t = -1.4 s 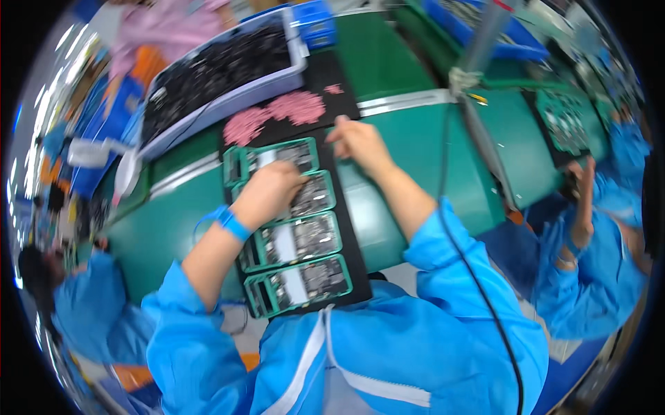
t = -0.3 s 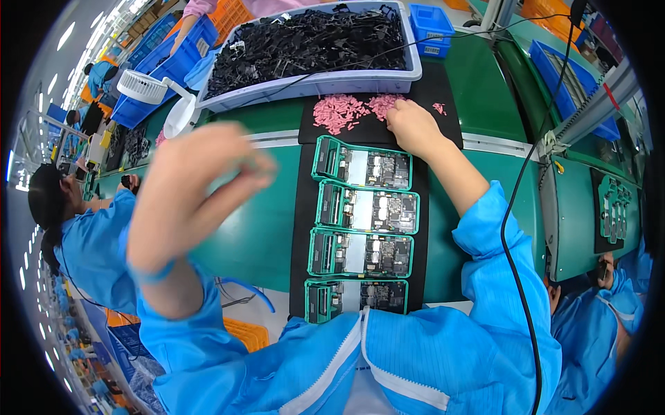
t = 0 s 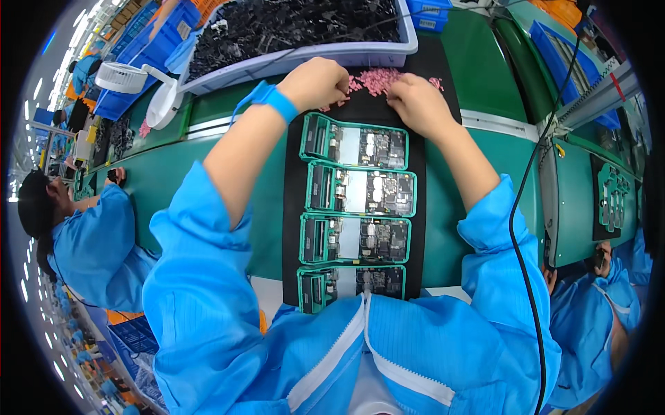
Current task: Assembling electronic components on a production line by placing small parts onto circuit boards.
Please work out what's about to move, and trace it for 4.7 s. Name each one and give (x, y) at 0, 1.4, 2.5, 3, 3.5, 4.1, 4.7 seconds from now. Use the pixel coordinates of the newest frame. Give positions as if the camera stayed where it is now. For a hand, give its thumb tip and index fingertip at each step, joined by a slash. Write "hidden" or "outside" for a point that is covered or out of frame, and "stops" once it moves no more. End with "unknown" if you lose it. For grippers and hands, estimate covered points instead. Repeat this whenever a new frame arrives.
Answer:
black tray with four green phone housings: (355, 216) (355, 216) (429, 195) (500, 192) (500, 201) stops
left hand: (338, 93)/(337, 91) (273, 146)/(272, 147) (241, 151)/(242, 152) (241, 147)/(242, 148) (254, 135)/(253, 128) (312, 160)/(309, 146) (304, 152)/(307, 139)
right hand: (394, 101)/(395, 99) (414, 132)/(419, 128) (508, 222)/(520, 214) (546, 241)/(549, 242) (467, 200)/(478, 190) (286, 158)/(318, 109) (280, 138)/(308, 97)

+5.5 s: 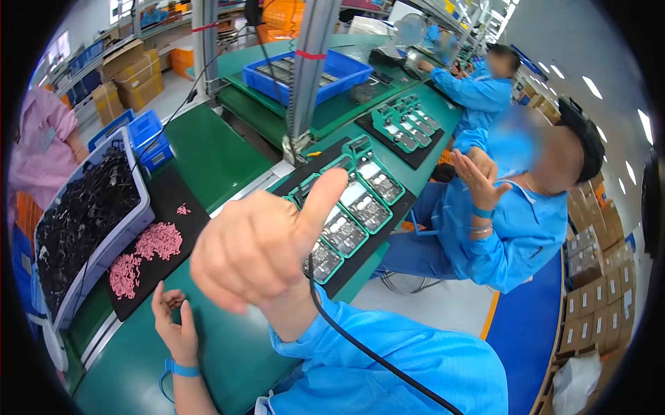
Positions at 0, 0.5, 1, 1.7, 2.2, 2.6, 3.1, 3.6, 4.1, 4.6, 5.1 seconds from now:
left hand: (185, 304)/(163, 282) (195, 305)/(186, 291) (200, 310)/(199, 303) (201, 309)/(201, 302) (200, 309)/(199, 302) (202, 311)/(201, 303) (215, 306)/(211, 297) (160, 267)/(159, 265) (174, 252)/(172, 252) (176, 290)/(174, 290) (186, 351)/(186, 348)
right hand: (344, 175)/(289, 280) (167, 354)/(153, 329) outside outside outside outside outside (163, 257)/(163, 252) (192, 241)/(194, 239) (197, 236)/(198, 231) (202, 229)/(203, 225)

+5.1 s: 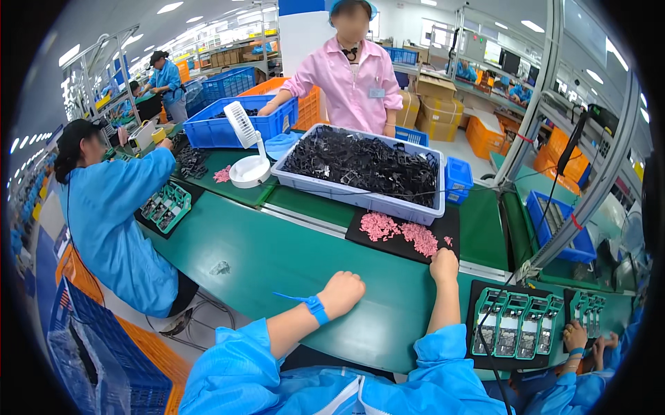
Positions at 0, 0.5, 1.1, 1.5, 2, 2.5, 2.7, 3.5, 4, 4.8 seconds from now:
left hand: (351, 292)/(352, 292) (356, 289)/(355, 289) (367, 281)/(367, 281) (390, 267)/(388, 267) (389, 268)/(387, 267) (395, 278)/(393, 275) (394, 278)/(393, 276) (392, 276)/(391, 274) (389, 273)/(388, 271) (245, 294)/(243, 293)
right hand: (435, 259)/(438, 258) (438, 260)/(440, 255) (412, 261)/(413, 262) (400, 268)/(398, 268) (397, 270)/(395, 270) (399, 271)/(402, 271) (398, 271)/(401, 272) (396, 272)/(398, 272) (401, 270)/(402, 271) (405, 268)/(405, 270)

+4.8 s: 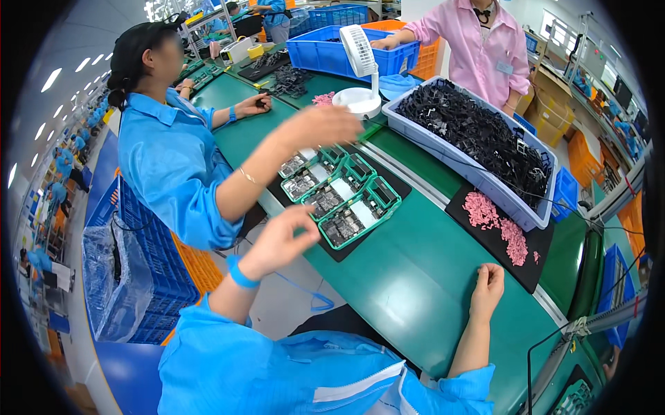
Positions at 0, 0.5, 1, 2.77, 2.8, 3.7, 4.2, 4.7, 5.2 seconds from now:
black tray with four green phone housings: (335, 195) (337, 197) (338, 199) (438, 307) stops
right hand: (485, 267)/(484, 269) (425, 260)/(428, 259) (375, 255)/(378, 257) (504, 270)/(506, 268) (503, 271)/(505, 270) (496, 279)/(495, 277) (496, 286)/(498, 275) (500, 285)/(501, 272) (521, 297)/(522, 289)

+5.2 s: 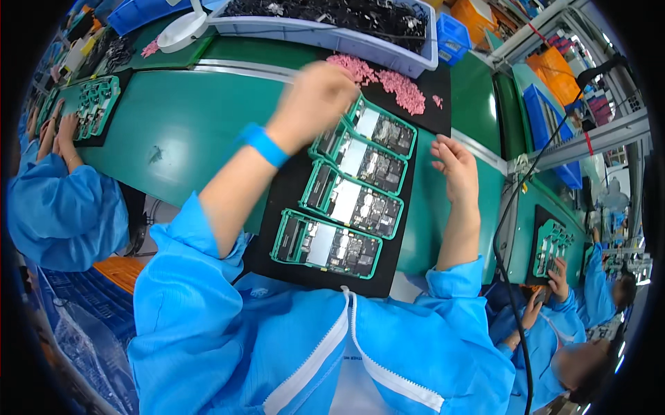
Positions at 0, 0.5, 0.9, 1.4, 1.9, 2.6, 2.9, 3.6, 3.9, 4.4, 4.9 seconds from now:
black tray with four green phone housings: (346, 192) (355, 184) (368, 194) (471, 218) (493, 222) (481, 202) (487, 224) (546, 236) stops
left hand: (346, 96)/(345, 94) (273, 83)/(269, 82) (257, 86)/(257, 88) (248, 82)/(246, 82) (261, 82)/(251, 84) (254, 88)/(246, 88) (278, 95)/(275, 97) (267, 86)/(263, 84) (271, 94)/(267, 94) (255, 163)/(264, 124) (410, 137)/(424, 99)
right hand: (439, 144)/(437, 136) (401, 127)/(413, 134) (414, 150)/(422, 145) (505, 245)/(510, 248) (511, 251)/(520, 271) (504, 241)/(515, 254) (506, 244)/(528, 249) (303, 126)/(310, 124) (304, 132)/(306, 132) (419, 116)/(421, 114) (433, 113)/(431, 109)

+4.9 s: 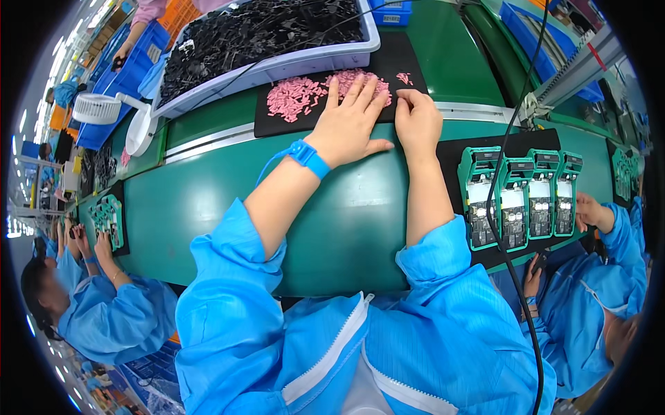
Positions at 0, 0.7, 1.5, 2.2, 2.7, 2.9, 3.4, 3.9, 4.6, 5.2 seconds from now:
left hand: (385, 141)/(383, 92) (327, 146)/(332, 105) (333, 133)/(338, 108) (340, 113)/(337, 114) (339, 114)/(338, 114) (339, 113)/(337, 114) (331, 116)/(330, 118) (324, 220)/(322, 220) (343, 172)/(335, 167) (329, 160)/(327, 161)
right hand: (403, 98)/(401, 94) (371, 107)/(366, 104) (379, 109)/(375, 106) (371, 107)/(374, 106) (374, 108)/(376, 106) (374, 108)/(377, 106) (372, 112)/(374, 108) (359, 133)/(357, 130) (350, 151)/(351, 150) (343, 163)/(340, 157)

